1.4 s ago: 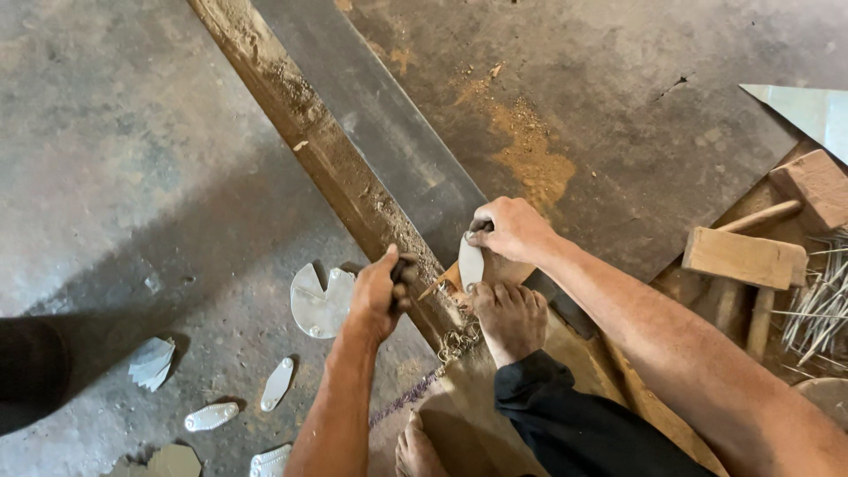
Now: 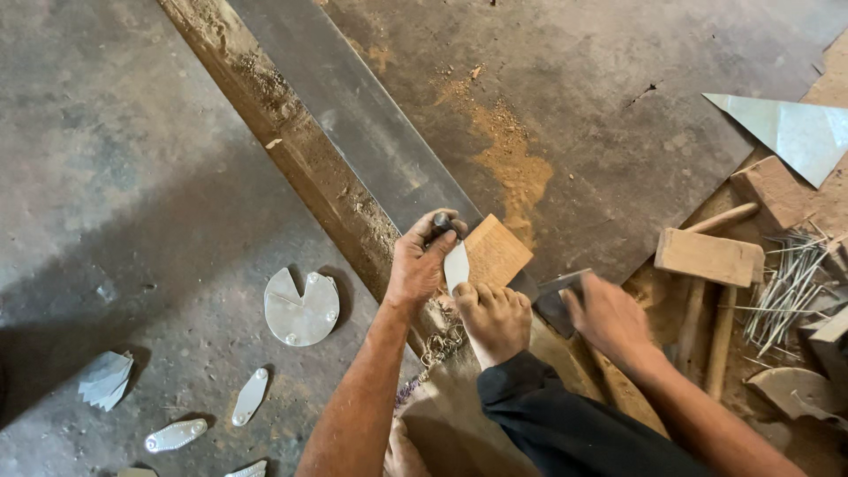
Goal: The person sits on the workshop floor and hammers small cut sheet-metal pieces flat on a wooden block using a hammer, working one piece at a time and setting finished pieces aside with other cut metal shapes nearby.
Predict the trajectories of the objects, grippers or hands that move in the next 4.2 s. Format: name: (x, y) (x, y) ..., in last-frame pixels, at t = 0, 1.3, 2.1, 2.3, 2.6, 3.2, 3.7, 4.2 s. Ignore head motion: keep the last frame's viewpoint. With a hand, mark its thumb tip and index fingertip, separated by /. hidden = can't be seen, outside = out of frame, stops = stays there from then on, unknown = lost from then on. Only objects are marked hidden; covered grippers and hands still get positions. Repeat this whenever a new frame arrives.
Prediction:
steel hammer with wooden handle: (578, 334) (621, 212) (520, 261) (670, 230) (528, 257) (587, 237) (588, 246) (614, 239)
dark steel punch: (439, 231) (449, 239) (453, 248) (451, 245) (454, 250) stops
left hand: (453, 234)/(457, 216) (465, 238)/(466, 228) (466, 244)/(467, 229) (466, 244)/(466, 233) (468, 248)/(469, 234) (470, 249)/(470, 234) (469, 255)/(474, 240) (471, 259)/(473, 246)
right hand: (561, 295)/(581, 293) (618, 276)/(615, 273) (557, 303)/(571, 308) (642, 310)/(639, 308) (567, 300)/(583, 307) (611, 298)/(603, 299) (613, 310)/(615, 318) (528, 298)/(536, 293)

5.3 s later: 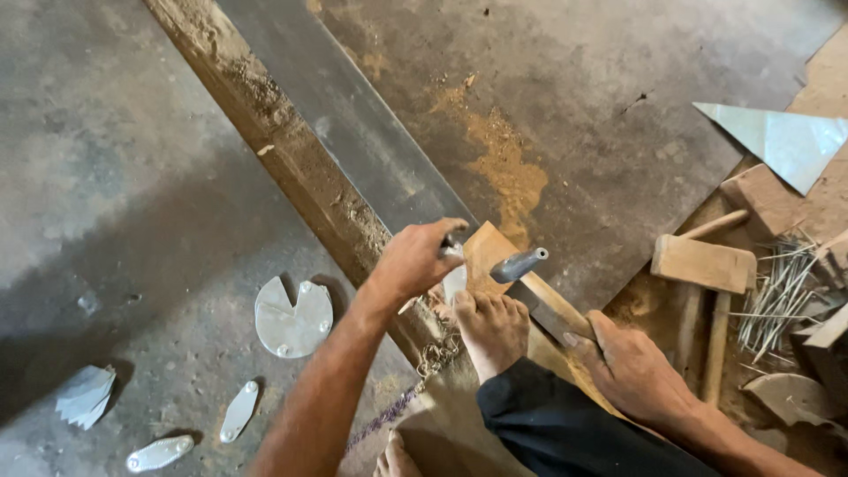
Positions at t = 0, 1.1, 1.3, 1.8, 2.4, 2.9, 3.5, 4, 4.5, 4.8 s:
steel hammer with wooden handle: (549, 297) (512, 295) (514, 296) (565, 278) (534, 285) (530, 288) (568, 280) (596, 269) (623, 263) (539, 297)
dark steel punch: (449, 244) (436, 246) (434, 253) (445, 257) (450, 269) (450, 271) (453, 267) (456, 270) (460, 273) (458, 280)
left hand: (460, 260)/(457, 234) (457, 250)/(461, 239) (450, 255)/(456, 243) (458, 257)/(463, 247) (464, 265)/(467, 252) (466, 266)/(468, 253) (467, 266)/(469, 253) (470, 272)/(471, 260) (471, 276)/(473, 260) (473, 281)/(475, 265)
right hand: (564, 339)/(584, 338) (532, 333)/(550, 321) (533, 335)/(547, 320) (585, 324)/(590, 322) (566, 324)/(575, 322) (560, 323)/(566, 315) (564, 324)/(583, 324) (536, 319)/(542, 307) (523, 315)/(526, 302) (541, 328)/(545, 325)

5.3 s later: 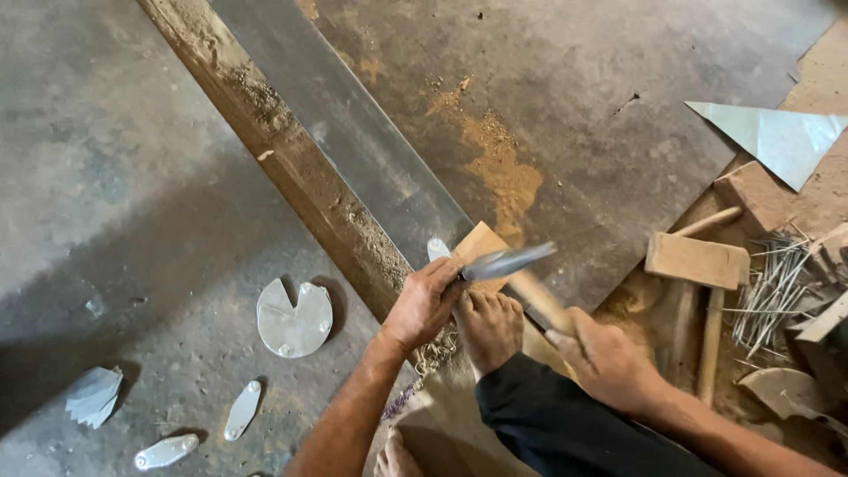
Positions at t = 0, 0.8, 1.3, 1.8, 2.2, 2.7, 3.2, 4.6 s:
steel hammer with wooden handle: (537, 295) (594, 345) (594, 345) (594, 345) (594, 345) (594, 345) (596, 287) (606, 256)
dark steel punch: (453, 280) (406, 235) (424, 274) (385, 240) (421, 228) (432, 236) (441, 240) (451, 250)
oval sheet-metal piece: (439, 252) (459, 248) (469, 257) (465, 272) (460, 277) stops
left hand: (465, 281)/(465, 269) (438, 228)/(431, 229) (446, 267)/(442, 269) (417, 227)/(418, 240) (426, 230)/(428, 217) (448, 239)/(452, 228) (455, 244)/(456, 232) (462, 252)/(461, 239)
right hand: (532, 326)/(535, 324) (491, 275)/(486, 269) (468, 236)/(465, 235) (449, 245)/(443, 239) (462, 242)/(457, 230) (544, 287)/(564, 290) (596, 316)/(608, 325) (566, 279)/(569, 292)

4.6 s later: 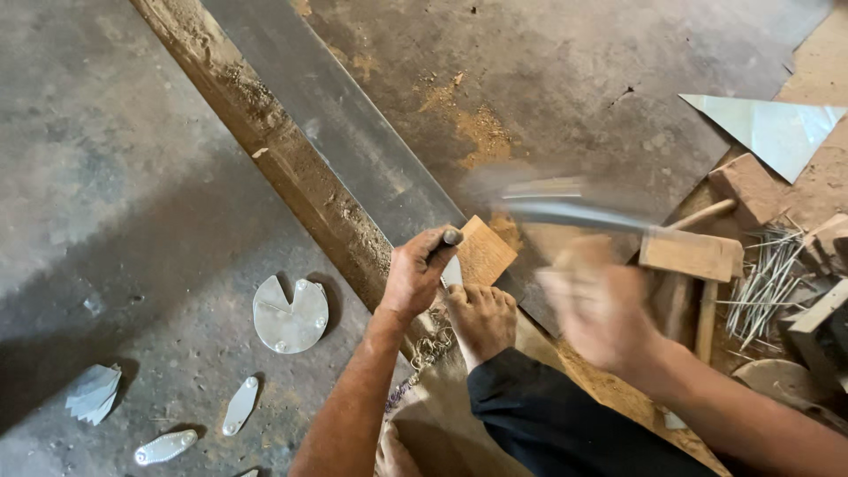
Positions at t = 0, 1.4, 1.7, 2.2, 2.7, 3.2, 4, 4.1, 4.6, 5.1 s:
steel hammer with wooden handle: (563, 242) (592, 253) (560, 224) (567, 236) (585, 215) (538, 265) (504, 292) (540, 276) (554, 273) (554, 285)
dark steel punch: (444, 245) (447, 254) (448, 253) (451, 259) (452, 261) (462, 275) (448, 274) (447, 266) (449, 272) (451, 273)
left hand: (455, 246)/(454, 233) (461, 258)/(460, 242) (461, 255)/(460, 240) (464, 265)/(464, 251) (464, 268)/(465, 252) (466, 279)/(466, 269) (462, 267)/(460, 253) (460, 268)/(458, 256) stops
right hand: (554, 271)/(557, 285) (569, 288)/(576, 302) (624, 288)/(608, 290) (636, 302)/(624, 294) (641, 306)/(627, 320) (583, 320)/(593, 320) (555, 323)/(564, 316) (561, 318)/(566, 310) (604, 328)/(599, 313) (610, 331)/(610, 341)

